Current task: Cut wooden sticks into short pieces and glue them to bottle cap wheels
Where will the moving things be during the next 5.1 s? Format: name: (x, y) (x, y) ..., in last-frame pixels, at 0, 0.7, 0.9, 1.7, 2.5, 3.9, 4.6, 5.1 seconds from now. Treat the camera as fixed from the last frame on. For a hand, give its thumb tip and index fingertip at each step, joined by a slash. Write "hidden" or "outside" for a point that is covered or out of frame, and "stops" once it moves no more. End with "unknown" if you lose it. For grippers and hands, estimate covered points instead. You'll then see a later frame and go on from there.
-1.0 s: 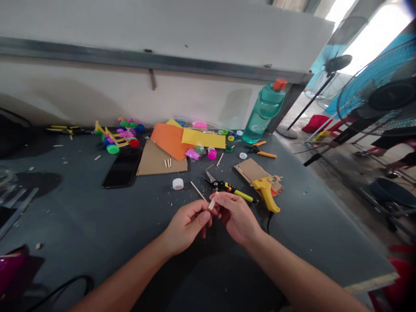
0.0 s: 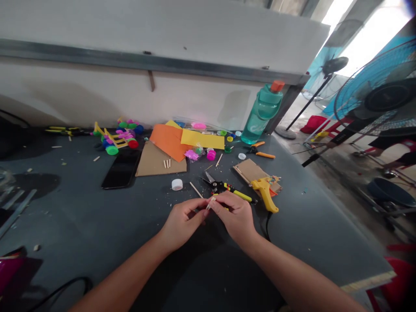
long wooden stick: (197, 191) (197, 191) (195, 193) (197, 196) (210, 199) (211, 196) stops
short wooden stick piece: (209, 204) (178, 181) (175, 180) (184, 185) (191, 191) (205, 208) (205, 210) (202, 204)
short wooden stick piece: (211, 205) (181, 181) (177, 180) (186, 185) (193, 191) (207, 208) (207, 211) (204, 205)
left hand: (209, 210)/(214, 205) (187, 188)/(189, 188) (181, 184)/(183, 183) (190, 190)/(193, 188) (196, 197)/(200, 198) (211, 214)/(210, 222) (205, 205)/(214, 216) (207, 209)/(209, 216)
right hand: (213, 203)/(208, 204) (211, 194)/(207, 194) (207, 200)/(205, 198) (209, 213)/(203, 210) (213, 201)/(211, 193) (211, 194)/(211, 199) (207, 200)/(208, 204) (204, 202)/(203, 204)

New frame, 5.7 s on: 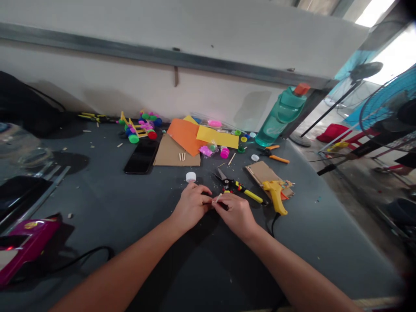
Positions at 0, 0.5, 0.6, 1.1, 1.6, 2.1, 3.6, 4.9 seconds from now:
yellow and black snips: (235, 185) (235, 185) (235, 185) (235, 185) (230, 193) (222, 201) (232, 190) (233, 190)
long wooden stick: (220, 198) (217, 198) (219, 196) (229, 186) (203, 168) (200, 164) (220, 159) (221, 156)
short wooden stick piece: hidden hidden hidden (215, 196) hidden hidden (169, 162) hidden
short wooden stick piece: hidden hidden hidden (217, 197) hidden hidden (170, 162) hidden
left hand: (213, 203)/(215, 206) (212, 204)/(214, 206) (214, 204)/(215, 206) (218, 200)/(221, 207) (197, 182)/(197, 188) (190, 177)/(193, 177) (168, 166)/(168, 167) (182, 147)/(182, 147)
right hand: (215, 202)/(210, 206) (215, 204)/(211, 206) (215, 202)/(212, 204) (218, 194)/(217, 196) (230, 205)/(238, 185) (227, 215)/(221, 195) (233, 202)/(228, 197) (236, 204)/(229, 197)

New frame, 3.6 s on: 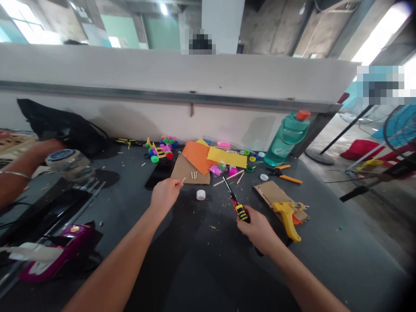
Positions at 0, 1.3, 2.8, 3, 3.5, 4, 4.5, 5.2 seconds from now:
yellow and black snips: (240, 209) (241, 209) (235, 214) (236, 214) (235, 215) stops
left hand: (183, 184)/(182, 184) (195, 167)/(195, 167) (217, 181)/(215, 188) (219, 180)/(217, 189) (216, 182)/(215, 191) (218, 183)/(219, 189) (217, 183)/(219, 189) (216, 186)/(217, 192)
right hand: (241, 221)/(237, 216) (243, 223)/(237, 216) (236, 229)/(230, 223) (237, 229)/(232, 223) (234, 231)/(228, 222) (235, 231)/(230, 225) (234, 231)/(228, 221) (233, 232)/(227, 226)

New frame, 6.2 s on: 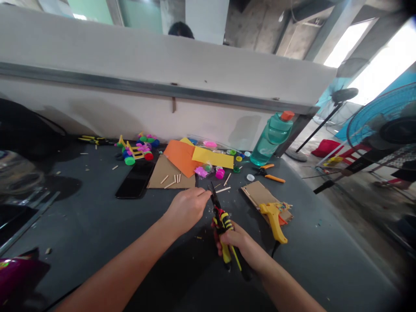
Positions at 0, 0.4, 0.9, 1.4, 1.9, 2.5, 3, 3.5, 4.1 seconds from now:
yellow and black snips: (224, 222) (223, 222) (235, 214) (224, 218) (224, 220) (223, 220) (228, 216) (223, 218) (223, 220)
long wooden stick: (220, 191) (220, 193) (215, 193) (208, 192) (206, 195) (206, 196) (209, 194) (205, 193) (204, 197)
left hand: (203, 199)/(209, 200) (205, 202)/(210, 202) (213, 193)/(217, 196) (210, 192)/(211, 201) (208, 193)/(205, 204) (209, 196)/(207, 205) (211, 193)/(211, 198) (210, 194)/(208, 203) (209, 197)/(205, 207)
right hand: (223, 240)/(215, 226) (219, 241)/(217, 227) (230, 225)/(230, 215) (224, 232)/(228, 215) (224, 233)/(229, 221) (224, 234)/(230, 222) (226, 230)/(231, 220) (224, 231)/(229, 216) (225, 235)/(230, 222)

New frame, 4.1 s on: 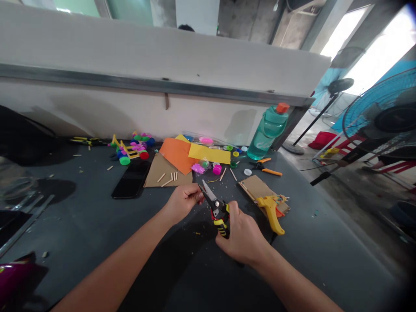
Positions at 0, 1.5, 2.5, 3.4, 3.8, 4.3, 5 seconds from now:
yellow and black snips: (220, 215) (219, 218) (219, 217) (226, 213) (220, 216) (219, 217) (227, 200)
long wooden stick: (200, 193) (196, 192) (200, 191) (204, 187) (201, 188) (199, 189) (149, 168)
left hand: (205, 193)/(202, 203) (202, 193)/(198, 204) (205, 192)/(206, 196) (205, 190)/(204, 188) (203, 186)/(202, 190) (202, 189)/(201, 192) (153, 168)/(153, 170)
right hand: (223, 230)/(227, 217) (222, 234)/(224, 219) (218, 232)/(223, 217) (221, 227)/(225, 215) (220, 232)/(224, 218) (219, 233)/(224, 220) (226, 210)/(236, 196)

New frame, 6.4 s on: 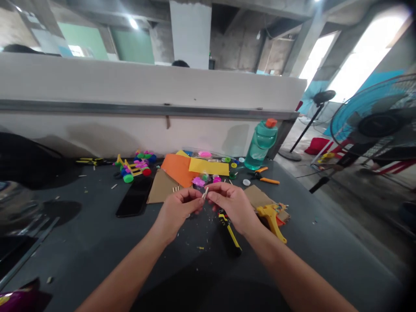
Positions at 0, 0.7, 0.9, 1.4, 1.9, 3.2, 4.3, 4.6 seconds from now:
long wooden stick: (205, 193) (203, 205) (207, 200) (207, 196) (210, 197) (209, 199) (204, 203) (203, 201)
short wooden stick piece: (203, 194) (201, 206) (205, 200) (206, 197) (208, 199) (207, 199) (203, 204) (202, 201)
left hand: (206, 200)/(203, 200) (204, 198)/(201, 205) (204, 197)/(207, 205) (208, 203)/(208, 208) (207, 203)/(210, 207) (207, 208)/(212, 206) (204, 213)/(208, 208) (205, 203)/(212, 202)
right hand: (209, 194)/(206, 191) (203, 201)/(203, 199) (207, 196)/(208, 195) (208, 196)/(205, 193) (210, 193)/(207, 194) (213, 191)/(209, 192) (205, 200)/(203, 199) (205, 201)/(202, 200)

